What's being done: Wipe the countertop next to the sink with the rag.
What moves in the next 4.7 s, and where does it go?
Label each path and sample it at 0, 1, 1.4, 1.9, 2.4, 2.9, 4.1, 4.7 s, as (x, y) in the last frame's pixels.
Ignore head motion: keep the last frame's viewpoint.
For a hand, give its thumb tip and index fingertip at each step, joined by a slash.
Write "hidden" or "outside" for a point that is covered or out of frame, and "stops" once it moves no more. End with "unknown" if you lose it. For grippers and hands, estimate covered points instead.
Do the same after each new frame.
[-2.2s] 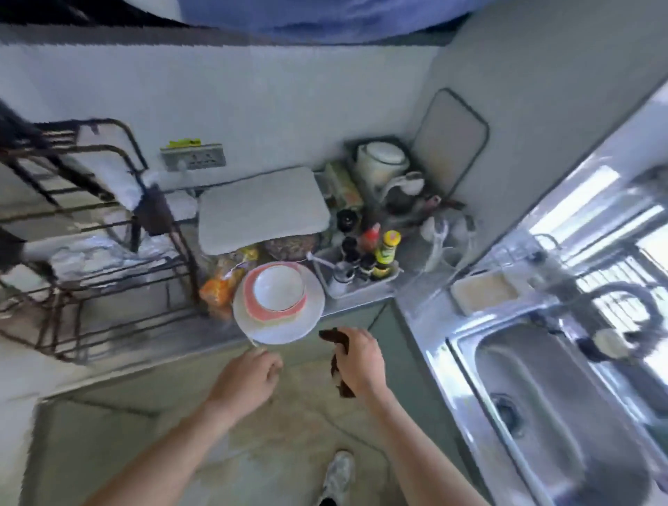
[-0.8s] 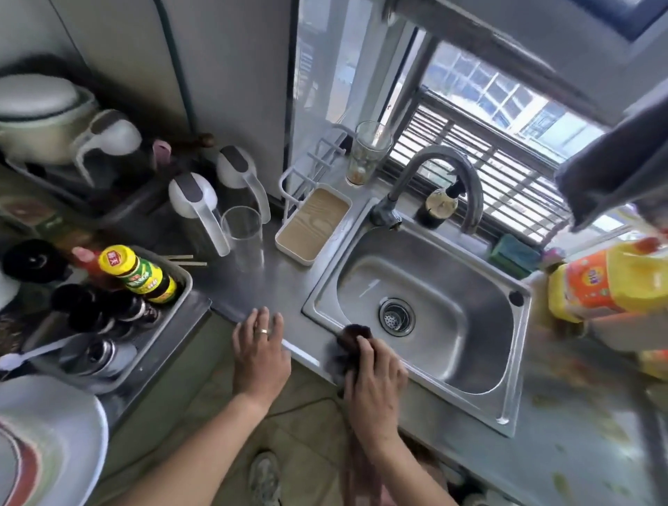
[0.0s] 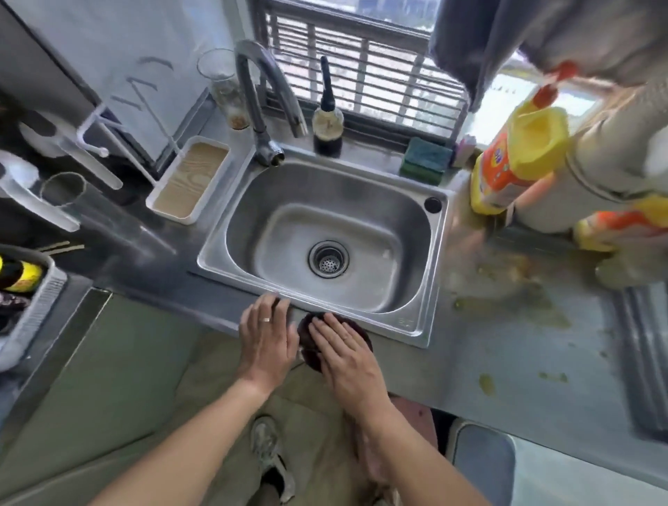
dark brown rag: (329, 338) (487, 378) (467, 294) (492, 333) (462, 253) (501, 274) (587, 313) (630, 410)
left hand: (291, 325)/(286, 303) (424, 343)/(428, 302) (422, 343)/(428, 301) (428, 338)/(428, 302) (430, 333)/(429, 294) (430, 334)/(432, 292) (488, 348)/(495, 309) (474, 346)/(477, 311)
right hand: (322, 353)/(313, 325) (474, 369)/(473, 337) (464, 278)/(464, 256) (494, 324)/(492, 300) (449, 250)/(464, 222) (500, 268)/(500, 248) (565, 308)/(587, 293) (602, 406)/(621, 385)

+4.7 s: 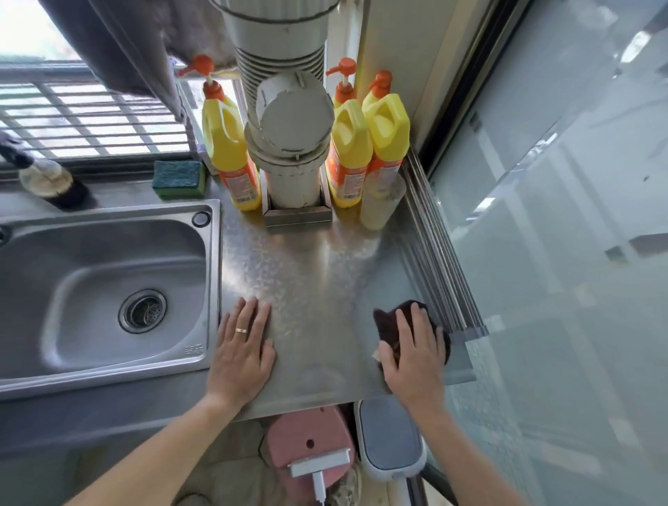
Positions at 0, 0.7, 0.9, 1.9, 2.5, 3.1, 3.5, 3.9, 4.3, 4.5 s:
dark brown rag: (409, 333) (276, 318) (372, 269) (337, 244) (363, 254) (399, 323) (342, 274) (245, 332) (300, 310) (289, 300)
left hand: (267, 340)/(264, 305) (257, 337)/(244, 309) (262, 339)/(251, 304) (265, 340)/(250, 304) (267, 340)/(252, 303) (254, 341)/(257, 319) (246, 345)/(243, 319) (232, 348)/(228, 323) (237, 346)/(233, 329) (237, 347)/(233, 328)
right hand: (387, 341)/(400, 314) (281, 315)/(264, 306) (351, 275)/(359, 252) (314, 252)/(328, 228) (345, 262)/(356, 239) (392, 335)/(399, 305) (323, 287)/(332, 259) (257, 329)/(239, 316) (269, 323)/(272, 290) (252, 331)/(244, 304)

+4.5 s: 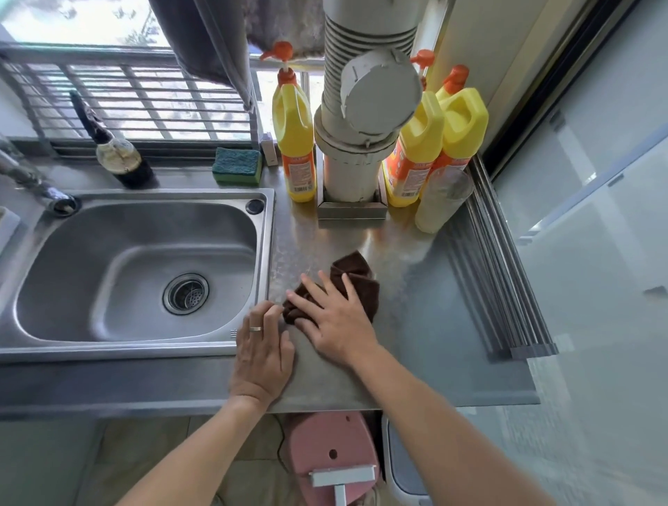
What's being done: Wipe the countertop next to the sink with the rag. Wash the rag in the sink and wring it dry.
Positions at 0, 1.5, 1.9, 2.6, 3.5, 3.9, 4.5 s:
dark brown rag: (337, 293) (364, 280) (423, 329) (295, 373) (121, 255) (112, 241) (119, 254)
left hand: (283, 335)/(280, 315) (288, 336)/(281, 311) (288, 339)/(284, 319) (251, 352)/(262, 335) (65, 210)/(52, 195) (73, 209)/(55, 194) (64, 222)/(48, 190)
right hand: (298, 321)/(291, 292) (339, 280)/(347, 255) (405, 343)/(404, 312) (277, 383)/(265, 366) (140, 221)/(100, 236) (130, 213)/(92, 218) (134, 223)/(104, 234)

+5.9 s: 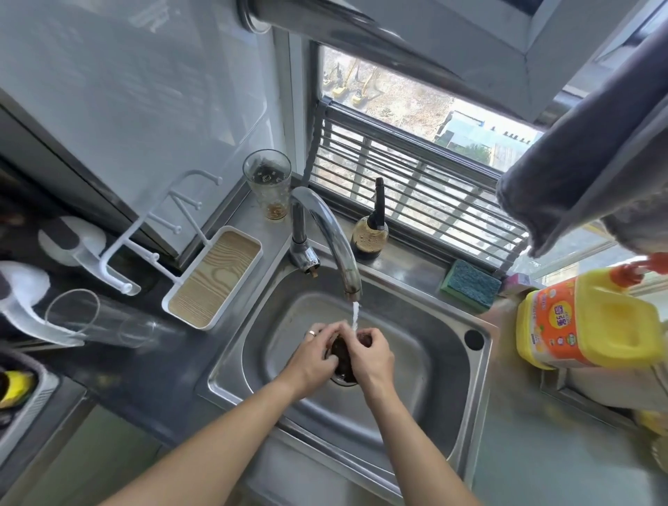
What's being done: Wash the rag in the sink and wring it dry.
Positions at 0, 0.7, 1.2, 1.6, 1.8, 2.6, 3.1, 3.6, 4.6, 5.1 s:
dark brown rag: (342, 356) (339, 348) (336, 339) (348, 339) (346, 341) (344, 349) (332, 336) (341, 353) (341, 354) (330, 351)
left hand: (332, 356)/(346, 326) (333, 318)/(351, 329) (325, 317)/(340, 326) (338, 319)/(362, 327) (335, 323)/(345, 329) (342, 314)/(359, 335) (321, 309)/(351, 323) (348, 311)/(350, 344) (348, 316)/(353, 343) (321, 319)/(345, 330)
right hand: (346, 323)/(351, 337) (340, 318)/(343, 335) (343, 325)/(350, 319) (347, 317)/(348, 326) (369, 306)/(365, 319) (354, 311)/(349, 331) (328, 327)/(331, 311) (354, 309)/(349, 326) (352, 309)/(348, 329) (333, 330)/(332, 324)

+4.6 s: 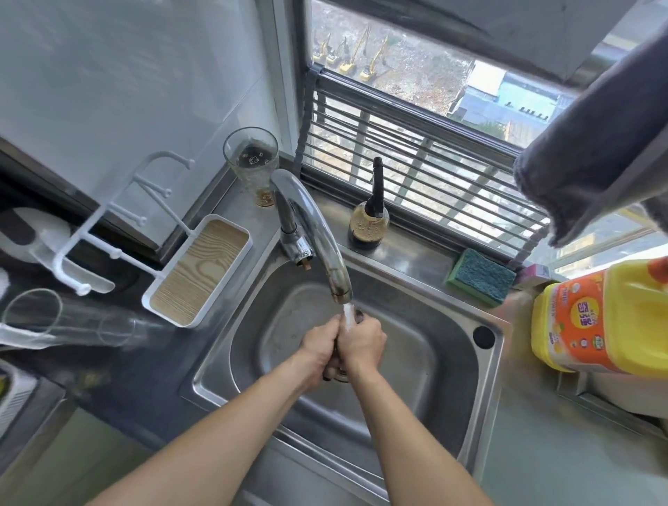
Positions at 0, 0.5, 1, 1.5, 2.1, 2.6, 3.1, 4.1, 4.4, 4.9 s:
dark brown rag: (337, 353) (326, 349) (340, 353) (336, 355) (337, 346) (338, 352) (337, 362) (338, 347) (344, 360) (328, 340)
left hand: (345, 312)/(349, 342) (316, 315)/(342, 327) (340, 316)/(352, 345) (330, 322)/(338, 336) (326, 327)/(330, 336) (326, 320)/(333, 325) (337, 314)/(353, 330) (332, 319)/(342, 331) (352, 322)/(362, 342) (334, 319)/(333, 319)
right hand: (350, 304)/(345, 325) (329, 326)/(329, 319) (353, 304)/(349, 327) (340, 342)/(333, 320) (355, 344)/(348, 328) (352, 331)/(347, 333) (343, 319)/(344, 329) (343, 325)/(327, 330) (358, 317)/(352, 344) (337, 322)/(342, 312)

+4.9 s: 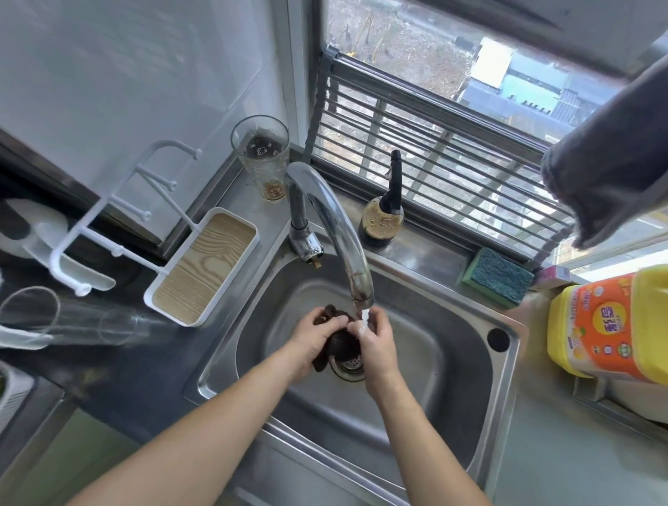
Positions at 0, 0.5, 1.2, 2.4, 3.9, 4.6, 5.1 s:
dark brown rag: (337, 340) (338, 357) (346, 348) (359, 336) (353, 344) (340, 326) (337, 339)
left hand: (344, 319)/(342, 318) (342, 314)/(363, 341) (345, 315)/(354, 333) (360, 298)/(370, 320) (361, 318)/(369, 327) (336, 303)/(345, 318) (352, 316)/(355, 332)
right hand: (348, 323)/(352, 311) (345, 328)/(356, 324) (363, 316)/(361, 332) (360, 312)/(364, 318) (380, 302)/(365, 314) (338, 328)/(332, 339) (366, 313)/(354, 325)

